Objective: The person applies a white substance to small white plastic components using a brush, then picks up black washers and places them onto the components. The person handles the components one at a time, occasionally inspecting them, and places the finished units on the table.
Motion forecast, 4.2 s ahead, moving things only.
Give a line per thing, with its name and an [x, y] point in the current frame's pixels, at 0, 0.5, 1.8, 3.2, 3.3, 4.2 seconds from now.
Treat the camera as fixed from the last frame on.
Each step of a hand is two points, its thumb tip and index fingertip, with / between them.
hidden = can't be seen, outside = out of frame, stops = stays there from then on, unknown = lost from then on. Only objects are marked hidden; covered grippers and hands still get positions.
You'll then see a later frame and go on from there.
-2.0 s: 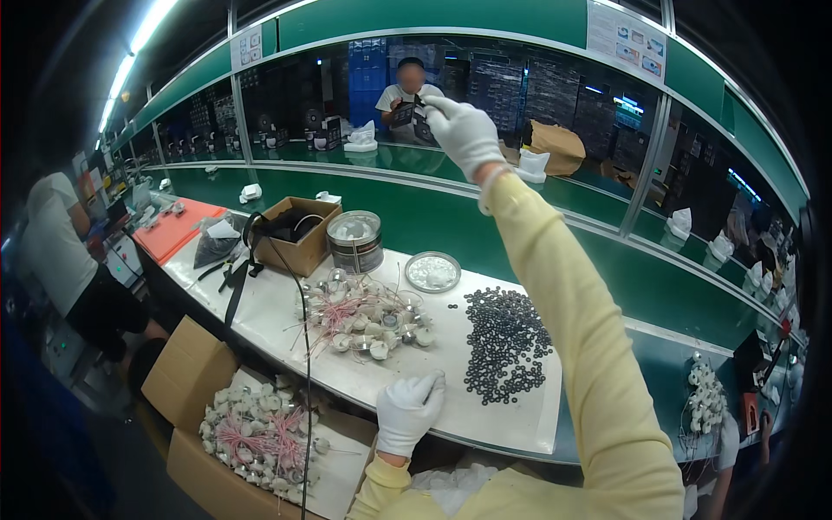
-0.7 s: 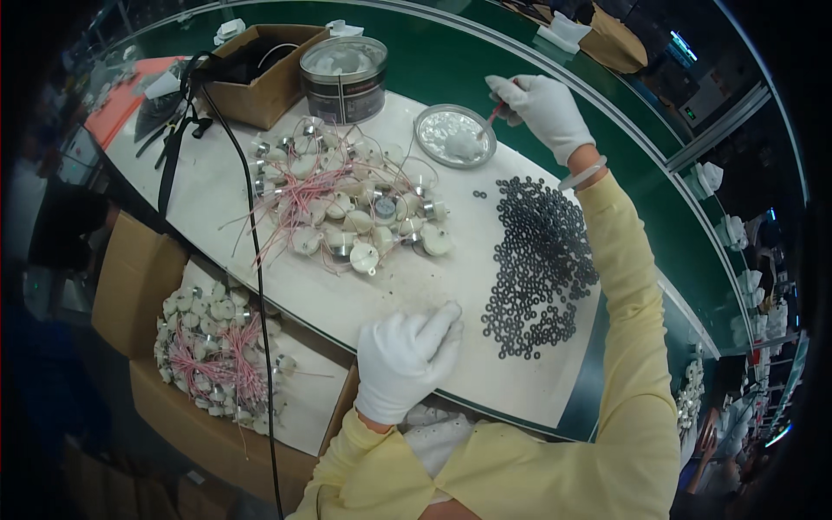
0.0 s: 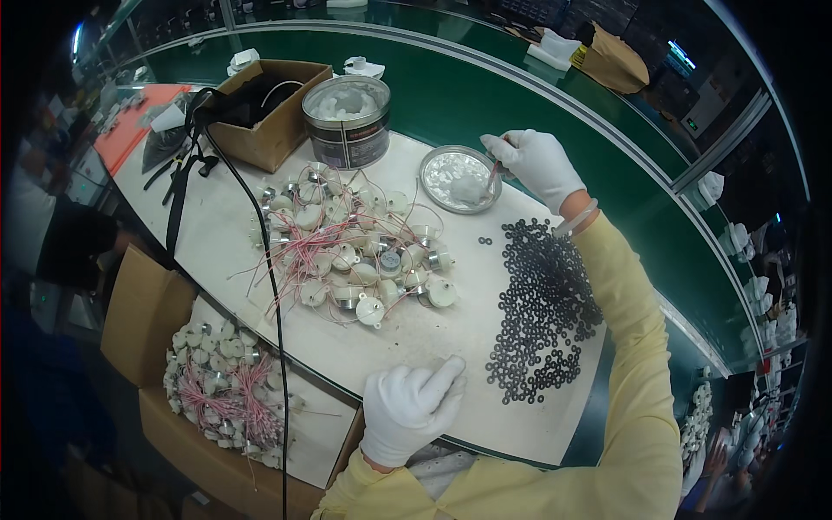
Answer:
red-handled brush: [493, 175] [490, 162] [487, 170] [495, 186] [497, 188] [504, 203]
right hand: [484, 142]/[499, 156] [484, 130]/[498, 146] [497, 157]/[495, 159] [507, 195]/[500, 188] [513, 197]/[506, 190] [527, 225]/[517, 216]

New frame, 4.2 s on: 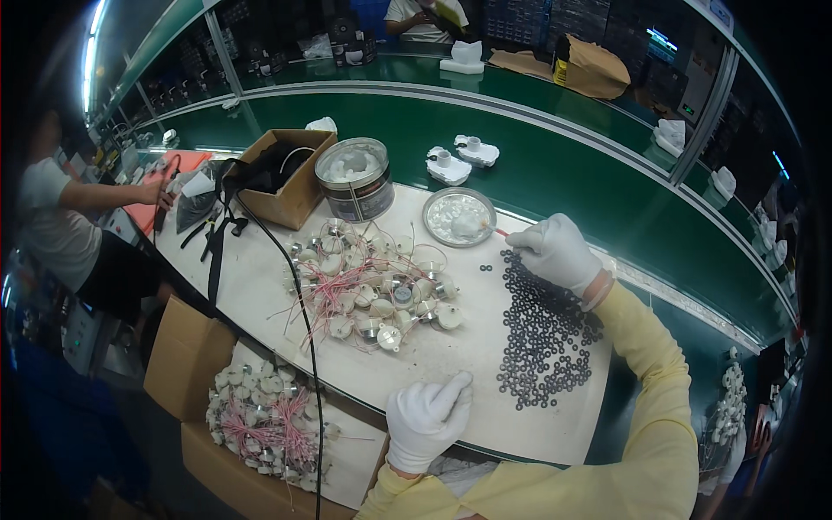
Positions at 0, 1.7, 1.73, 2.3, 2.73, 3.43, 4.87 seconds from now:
red-handled brush: [499, 231] [495, 229] [495, 229] [495, 220] [495, 228] [500, 211] [515, 217]
left hand: [461, 393]/[466, 379] [463, 391]/[469, 379] [463, 391]/[469, 378] [465, 387]/[467, 377] [462, 389]/[468, 378] [461, 390]/[466, 378] [449, 320]/[453, 304]
right hand: [523, 247]/[513, 241] [512, 217]/[502, 219] [513, 216]/[503, 218] [509, 216]/[500, 215] [510, 232]/[500, 227] [525, 214]/[509, 207] [680, 433]/[687, 408]

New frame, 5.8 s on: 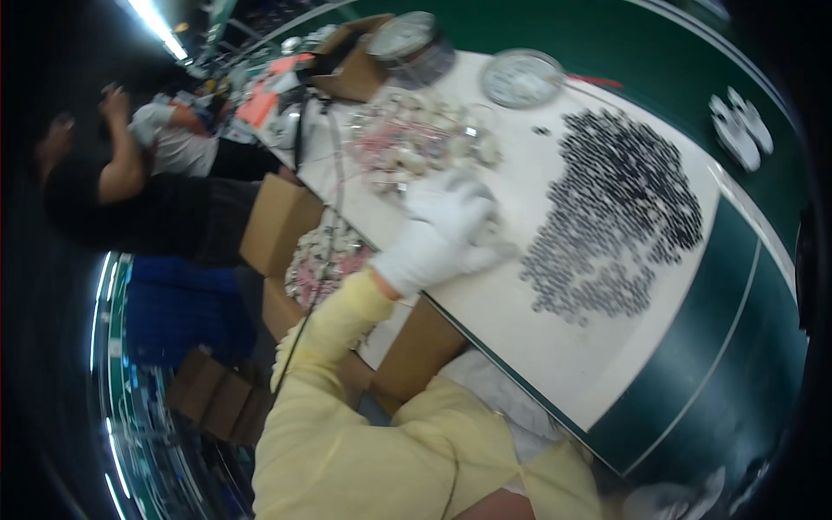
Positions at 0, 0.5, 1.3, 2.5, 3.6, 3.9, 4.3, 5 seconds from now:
white round motor with pink wires: [486, 234] [238, 65] [490, 275] [468, 268] hidden hidden hidden hidden
left hand: [507, 245]/[498, 213] [235, 50]/[215, 32] [495, 282]/[502, 258] [484, 262]/[481, 258] [493, 255]/[497, 244] [501, 250]/[510, 238] [502, 247]/[516, 229] [500, 258]/[524, 242]
right hand: [682, 509]/[717, 495] [675, 496]/[714, 473] [672, 453]/[692, 432] [666, 447]/[686, 426] [684, 458]/[708, 435] [683, 464]/[709, 438] [681, 458]/[707, 430] [683, 447]/[704, 419]

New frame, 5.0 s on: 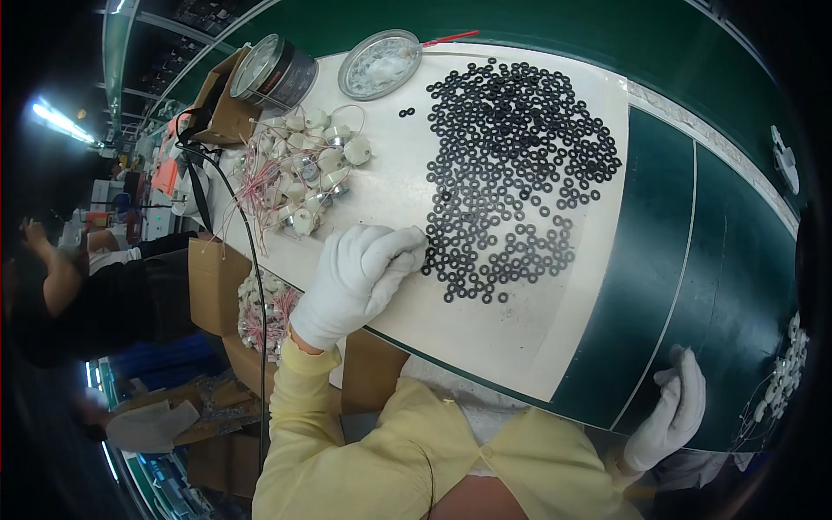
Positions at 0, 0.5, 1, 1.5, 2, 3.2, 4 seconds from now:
white round motor with pink wires: hidden hidden hidden hidden [386, 296] [726, 250] [726, 250]
left hand: [400, 259]/[415, 235] [407, 266]/[427, 246] [387, 268]/[396, 253] [366, 300]/[373, 286] [390, 305]/[387, 288] [368, 158]/[358, 146] [177, 183]/[219, 174]
right hand: [671, 383]/[686, 348] [669, 384]/[684, 350] [672, 379]/[687, 344] [681, 380]/[694, 344] [677, 362]/[686, 329] [751, 256]/[741, 207] [519, 434]/[499, 419]

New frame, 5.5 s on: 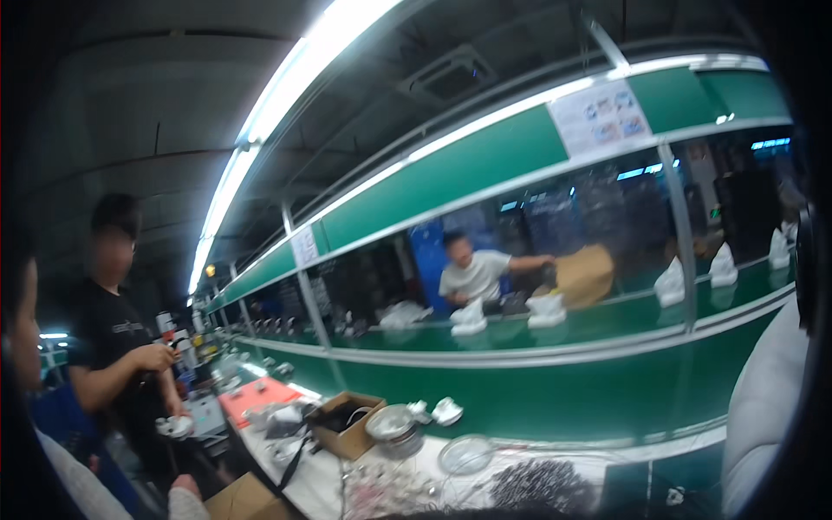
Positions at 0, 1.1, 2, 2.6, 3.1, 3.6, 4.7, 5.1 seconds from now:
right hand: [614, 410]/[618, 382] outside/[617, 449] outside outside outside outside outside outside

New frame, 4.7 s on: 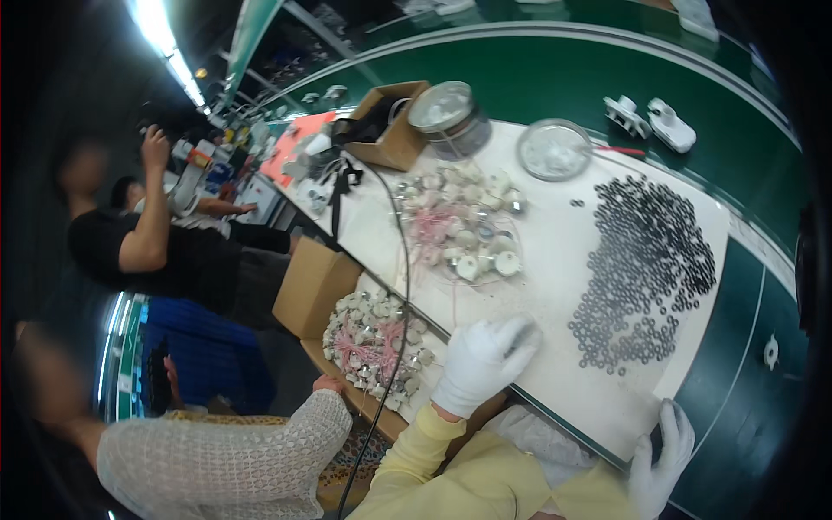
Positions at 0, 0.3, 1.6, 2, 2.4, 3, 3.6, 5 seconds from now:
white round motor with pink wires: [523, 338] [527, 337] [537, 319] [547, 317] [561, 321] [551, 352] [554, 351] [540, 352]
left hand: [526, 338]/[529, 322] [515, 328]/[520, 316] [528, 315]/[532, 297] [537, 316]/[541, 294] [549, 328]/[564, 306] [550, 358]/[564, 337] [553, 357]/[561, 332] [548, 365]/[544, 338]
right hand: [643, 444]/[666, 406] [636, 452]/[663, 411] [623, 454]/[653, 416] [623, 453]/[652, 418] [624, 457]/[653, 420] [632, 462]/[659, 418] [638, 461]/[662, 415] [647, 455]/[662, 415]

